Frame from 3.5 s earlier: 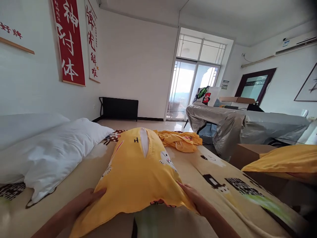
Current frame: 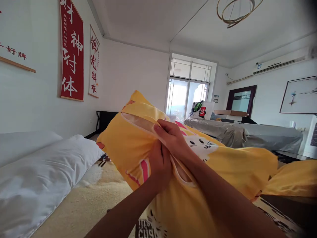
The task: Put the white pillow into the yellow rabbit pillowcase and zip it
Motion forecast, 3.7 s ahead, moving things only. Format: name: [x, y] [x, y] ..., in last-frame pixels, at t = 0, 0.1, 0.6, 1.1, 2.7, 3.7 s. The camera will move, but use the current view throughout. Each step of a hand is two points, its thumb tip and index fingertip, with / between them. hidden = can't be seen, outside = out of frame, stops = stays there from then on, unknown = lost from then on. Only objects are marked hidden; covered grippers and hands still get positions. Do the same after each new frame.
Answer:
pillow in yellow rabbit pillowcase: [181, 165] [189, 154] [195, 191] [197, 197] [147, 173] [155, 172]
left hand: [163, 144]/[168, 146] [173, 144]/[178, 143] [157, 204]/[159, 201] [144, 173]/[146, 166] [106, 165]/[105, 167] [103, 169]/[102, 169]
right hand: [154, 126]/[165, 135] [159, 129]/[172, 138] [197, 184]/[206, 193] [234, 222]/[230, 232] unknown

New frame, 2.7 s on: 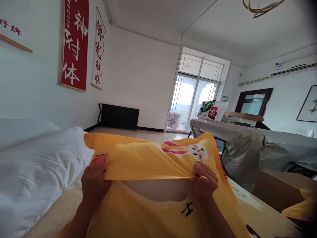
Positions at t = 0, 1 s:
pillow in yellow rabbit pillowcase: [158, 185] [175, 191]
left hand: [105, 169]/[104, 173] [100, 177]/[99, 177]

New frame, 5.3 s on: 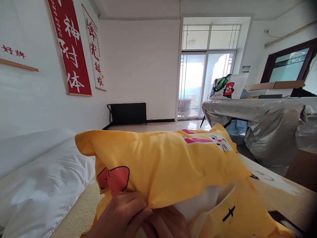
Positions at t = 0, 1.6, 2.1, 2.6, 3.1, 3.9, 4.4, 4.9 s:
pillow in yellow rabbit pillowcase: [176, 188] [178, 187] [179, 184] [178, 185] [174, 183] [173, 183] [170, 181] [165, 179]
left hand: [148, 206]/[140, 224] [145, 195]/[150, 204] [145, 185]/[149, 187] [146, 185]/[144, 197] [136, 179]/[132, 191] [149, 185]/[153, 192] [140, 174]/[142, 181] [132, 169]/[127, 183]

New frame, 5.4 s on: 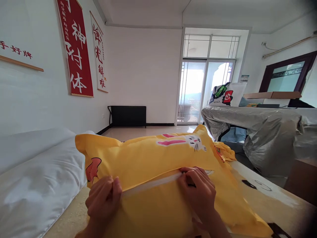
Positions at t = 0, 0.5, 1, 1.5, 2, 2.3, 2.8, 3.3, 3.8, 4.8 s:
pillow in yellow rabbit pillowcase: [156, 182] [131, 190] [142, 186] [142, 186] [145, 186] [145, 188] [153, 188] [154, 200] [156, 201] [154, 198]
right hand: [186, 171]/[184, 179] [181, 190]/[179, 195] [179, 172]/[176, 173] [179, 176]/[177, 180] [171, 186]/[168, 191] [173, 193]/[170, 198] [172, 200]/[169, 209] [171, 210]/[168, 217] [187, 228]/[179, 229] [188, 231]/outside

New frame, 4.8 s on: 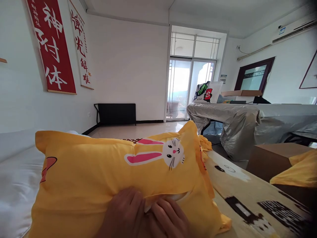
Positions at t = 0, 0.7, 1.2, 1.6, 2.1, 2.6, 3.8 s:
left hand: [141, 198]/[140, 214] [141, 194]/[140, 206] [140, 193]/[138, 203] [140, 192]/[139, 202] stops
right hand: [156, 211]/[150, 220] [165, 202]/[163, 209] [182, 190]/[178, 199] [185, 184]/[183, 193] [189, 180]/[187, 188] [188, 179]/[186, 184] [188, 177]/[187, 185]

